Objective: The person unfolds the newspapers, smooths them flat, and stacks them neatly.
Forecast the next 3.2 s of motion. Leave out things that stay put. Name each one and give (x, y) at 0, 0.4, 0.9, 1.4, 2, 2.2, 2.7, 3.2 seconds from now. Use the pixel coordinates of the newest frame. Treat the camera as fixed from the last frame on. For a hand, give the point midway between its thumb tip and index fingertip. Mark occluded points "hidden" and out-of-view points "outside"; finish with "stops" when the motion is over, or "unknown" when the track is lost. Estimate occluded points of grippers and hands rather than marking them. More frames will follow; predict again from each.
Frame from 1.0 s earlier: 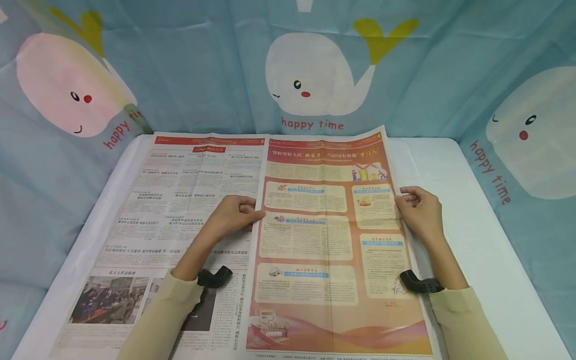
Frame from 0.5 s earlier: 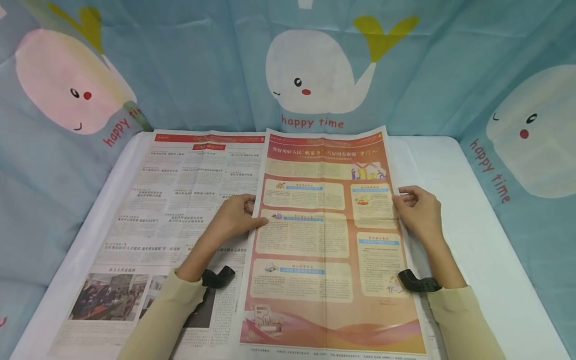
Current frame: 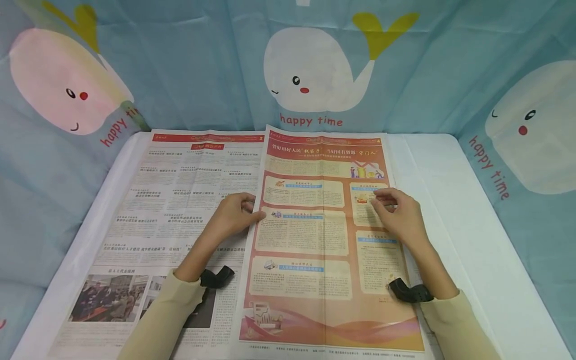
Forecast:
newspaper with an orange-red page: (325, 228) (326, 229) (328, 231) (327, 230) (329, 231) (327, 231) (316, 235) (309, 232)
left hand: (254, 209) (255, 207) (256, 206) (259, 210) (267, 214) (265, 212) (260, 211) (246, 209)
right hand: (369, 197) (319, 208) (274, 209) (260, 208) (272, 202) (277, 201) (285, 194) (330, 184)

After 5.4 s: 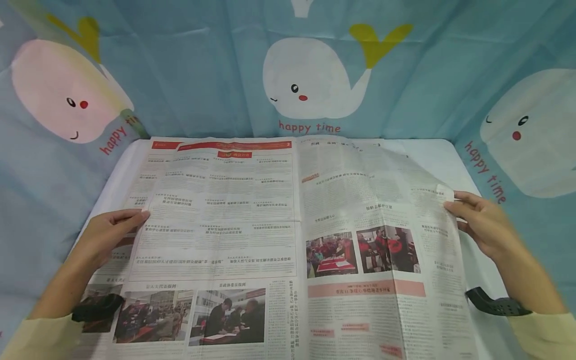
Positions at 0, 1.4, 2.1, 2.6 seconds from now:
newspaper with an orange-red page: (297, 232) (264, 230) stops
left hand: (137, 215) (103, 219) stops
right hand: (441, 202) (406, 204) stops

